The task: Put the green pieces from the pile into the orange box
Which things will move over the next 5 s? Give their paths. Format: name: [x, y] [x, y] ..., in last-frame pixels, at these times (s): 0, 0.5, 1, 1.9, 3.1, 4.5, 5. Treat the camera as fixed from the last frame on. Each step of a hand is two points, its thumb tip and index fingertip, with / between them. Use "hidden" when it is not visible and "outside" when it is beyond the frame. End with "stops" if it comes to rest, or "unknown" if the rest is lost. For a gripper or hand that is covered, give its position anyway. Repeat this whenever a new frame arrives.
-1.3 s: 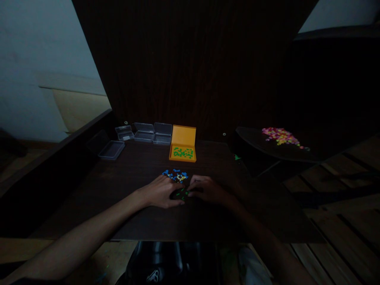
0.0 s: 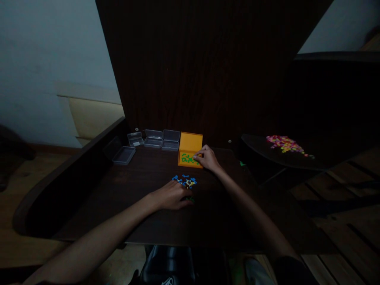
left hand: [191, 204]/[192, 200] [192, 205]/[193, 201] [192, 204]/[192, 200] [187, 195]/[188, 197] [180, 197]/[181, 197] [178, 195]/[180, 194] [179, 196]/[181, 198]
right hand: [194, 157]/[194, 156] [192, 154]/[191, 154] [196, 150]/[195, 154] [194, 204]/[193, 195] [193, 200]/[193, 200] stops

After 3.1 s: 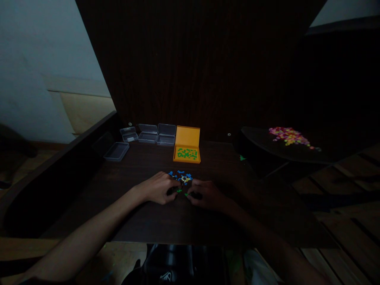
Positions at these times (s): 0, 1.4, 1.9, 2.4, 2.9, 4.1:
small green piece: [186, 195] [186, 195] [186, 195] [186, 195] [187, 197] [194, 154]
right hand: [188, 197]/[189, 197] [189, 198]/[188, 197] [190, 199]/[188, 196] [188, 200]/[188, 196] [188, 199]/[190, 197] [195, 152]/[195, 153]

